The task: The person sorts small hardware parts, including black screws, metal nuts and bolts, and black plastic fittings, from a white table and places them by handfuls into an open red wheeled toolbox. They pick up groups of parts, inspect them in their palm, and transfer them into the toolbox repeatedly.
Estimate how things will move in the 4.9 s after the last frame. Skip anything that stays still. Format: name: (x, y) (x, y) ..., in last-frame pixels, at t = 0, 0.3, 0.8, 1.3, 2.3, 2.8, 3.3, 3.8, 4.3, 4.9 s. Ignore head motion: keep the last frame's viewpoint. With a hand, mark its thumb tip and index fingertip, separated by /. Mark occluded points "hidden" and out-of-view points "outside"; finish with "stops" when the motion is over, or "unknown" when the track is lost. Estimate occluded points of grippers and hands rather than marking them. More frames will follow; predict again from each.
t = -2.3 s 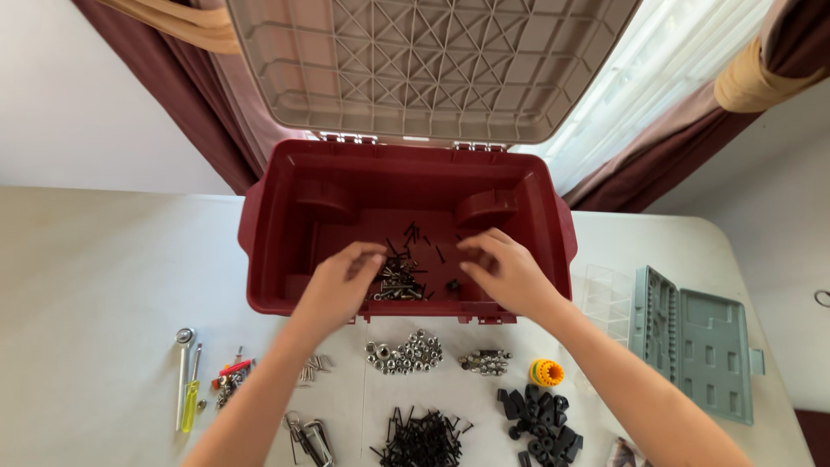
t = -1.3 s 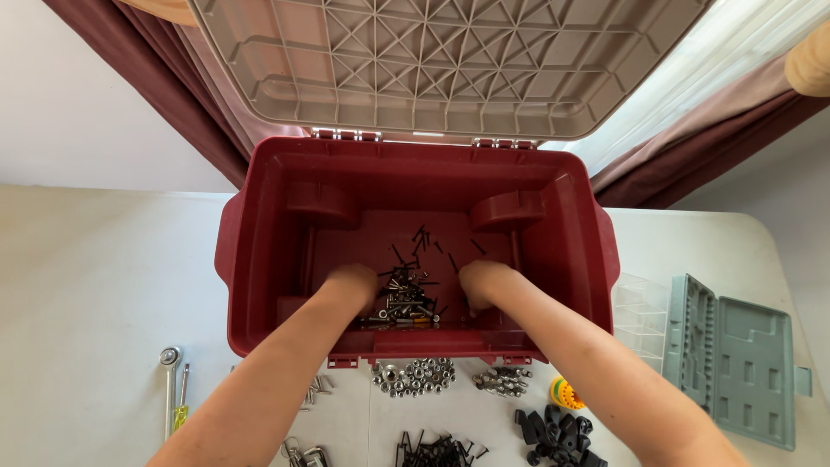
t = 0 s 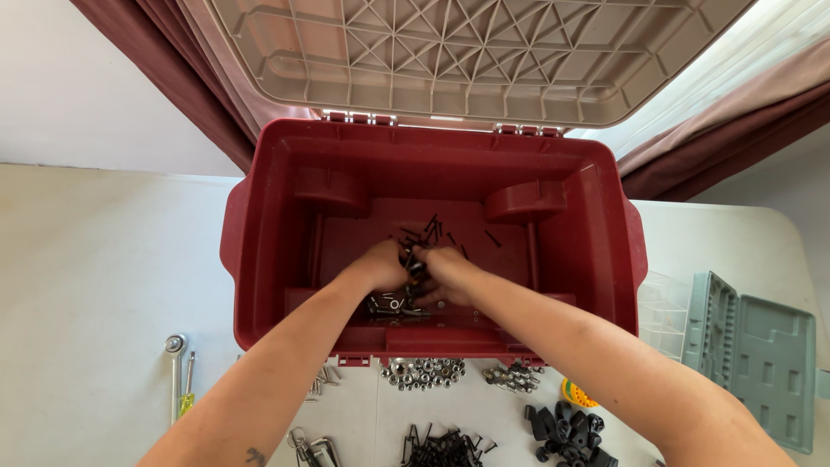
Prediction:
handful of mixed screws and metal parts: (414, 263) (433, 265) (469, 286) (476, 379) outside outside outside outside outside outside
round black plastic fitting: hidden hidden hidden hidden hidden hidden hidden (507, 456) (519, 462) (573, 407)
left hand: (410, 281)/(406, 259) (433, 257)/(428, 247) (462, 250)/(459, 247) (473, 293)/(473, 291) (447, 408)/(476, 382) (467, 436)/(506, 407) (481, 422)/(517, 400) (485, 427)/(515, 393) (497, 422)/(527, 394) (496, 416)/(520, 394)
right hand: (416, 248)/(412, 261) (427, 230)/(412, 245) (446, 228)/(438, 241) (455, 274)/(455, 297) (480, 449)/(470, 450) outside outside outside outside (593, 432)/(593, 419)

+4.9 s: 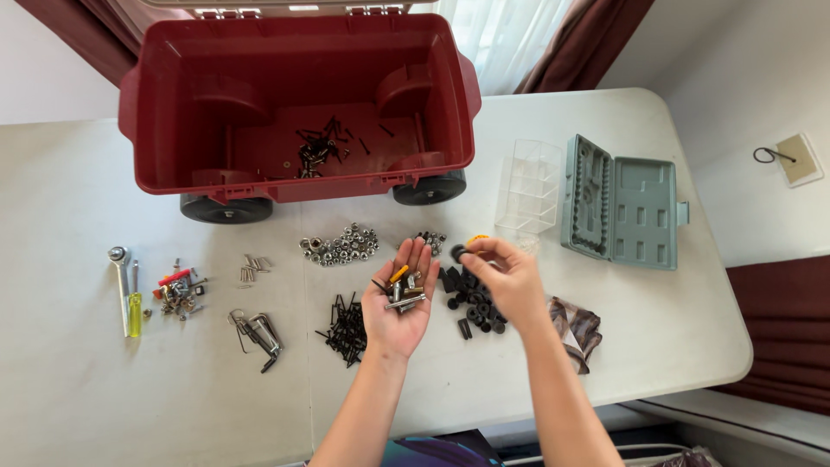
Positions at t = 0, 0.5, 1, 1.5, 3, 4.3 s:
handful of mixed screws and metal parts: (402, 288) (403, 296) (406, 297) (398, 297) (377, 284) (382, 285)
short silver socket bit: (416, 278) (415, 287) (422, 289) (415, 283) (446, 244) hidden
long silver metal bit: (406, 301) (410, 304) (411, 309) (405, 306) (383, 292) (450, 229)
left hand: (391, 264)/(407, 243) (391, 269)/(410, 247) (387, 267)/(418, 243) (381, 267)/(410, 241) (359, 257)/(385, 233) (365, 261)/(392, 239)
right hand: (467, 260)/(468, 252) (487, 281)/(492, 277) (450, 277)/(450, 266) (424, 291)/(424, 277) (447, 249)/(446, 244) (457, 226)/(456, 217)

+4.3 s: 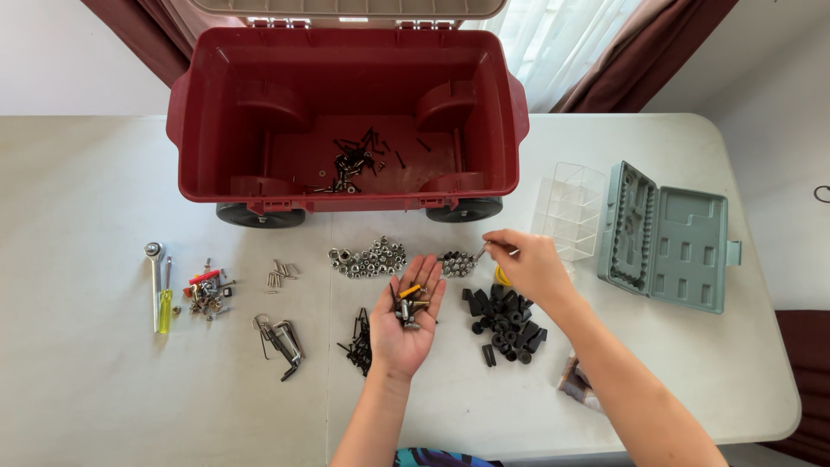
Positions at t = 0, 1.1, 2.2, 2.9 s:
small metal socket bit: (420, 304) (421, 306) (432, 304) (485, 254)
right hand: (489, 250)/(488, 239) (474, 249)/(472, 233) (447, 308)/(445, 297) (495, 253)/(495, 248)

